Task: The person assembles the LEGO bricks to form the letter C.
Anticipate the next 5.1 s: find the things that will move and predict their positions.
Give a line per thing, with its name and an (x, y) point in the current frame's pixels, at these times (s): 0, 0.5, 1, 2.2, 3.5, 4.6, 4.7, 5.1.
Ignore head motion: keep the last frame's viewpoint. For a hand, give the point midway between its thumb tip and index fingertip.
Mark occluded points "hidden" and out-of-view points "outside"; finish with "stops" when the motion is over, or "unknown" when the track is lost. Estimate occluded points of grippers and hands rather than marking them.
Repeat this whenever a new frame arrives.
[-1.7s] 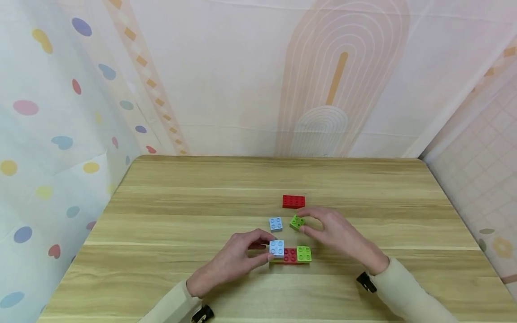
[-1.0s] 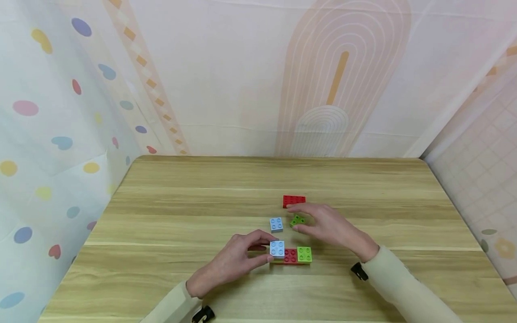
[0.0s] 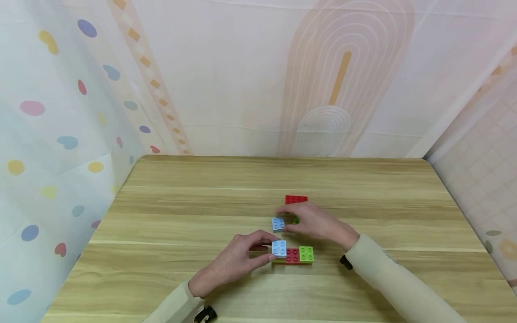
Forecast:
light blue square brick: (278, 223) (278, 224) (281, 220) (291, 225) (282, 241) (279, 245) stops
right hand: (267, 221) (266, 224) (269, 220) (279, 224) (270, 243) (268, 247) stops

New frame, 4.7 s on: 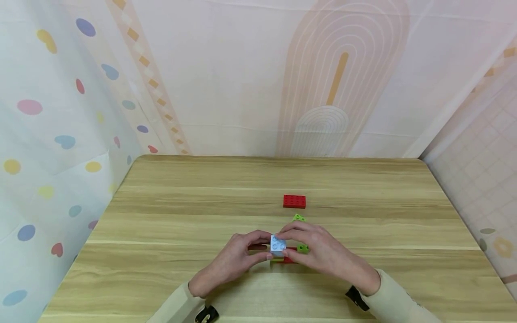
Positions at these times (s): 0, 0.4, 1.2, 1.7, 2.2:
right hand: (267, 246) (267, 246) (271, 237) (287, 216) (281, 199)

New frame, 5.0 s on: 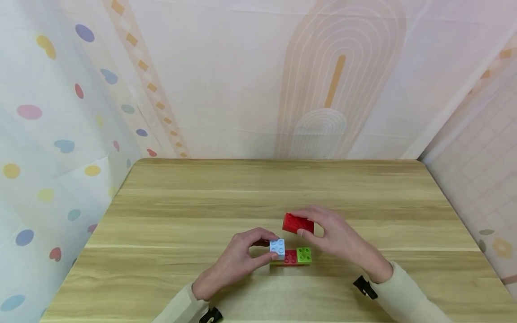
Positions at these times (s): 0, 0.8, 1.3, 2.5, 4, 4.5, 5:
red rectangular brick: (298, 224) (294, 244) stops
lime green square brick: hidden (296, 222) (296, 222) (296, 222) (299, 222) (304, 219) (307, 224)
left hand: (267, 247) (266, 247) (267, 247) (276, 240) stops
right hand: (282, 223) (276, 243) (276, 245) (291, 217) (283, 222) (289, 219) (292, 223)

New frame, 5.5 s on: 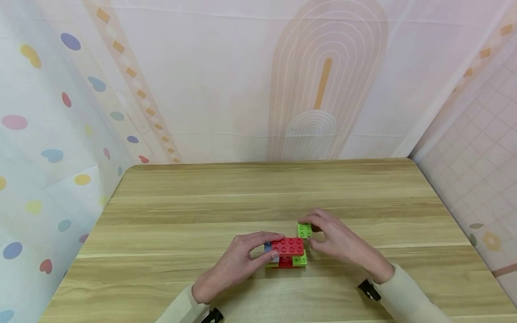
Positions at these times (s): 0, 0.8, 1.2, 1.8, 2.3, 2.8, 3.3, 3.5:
lime green square brick: (305, 231) (307, 243) stops
right hand: (292, 230) (291, 245) (290, 248) (287, 249) (288, 249) (288, 248) (289, 245) (286, 242)

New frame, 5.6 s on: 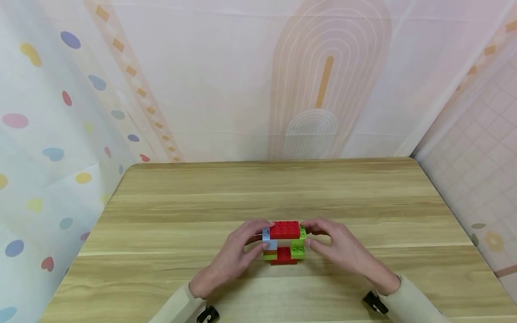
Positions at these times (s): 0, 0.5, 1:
light blue square brick: (267, 236) (268, 225) (268, 220)
red rectangular brick: (285, 231) (283, 219) (282, 211)
lime green square brick: (302, 235) (299, 225) (295, 220)
left hand: (259, 235) (258, 224) (257, 215)
right hand: (290, 232) (288, 222) (286, 219)

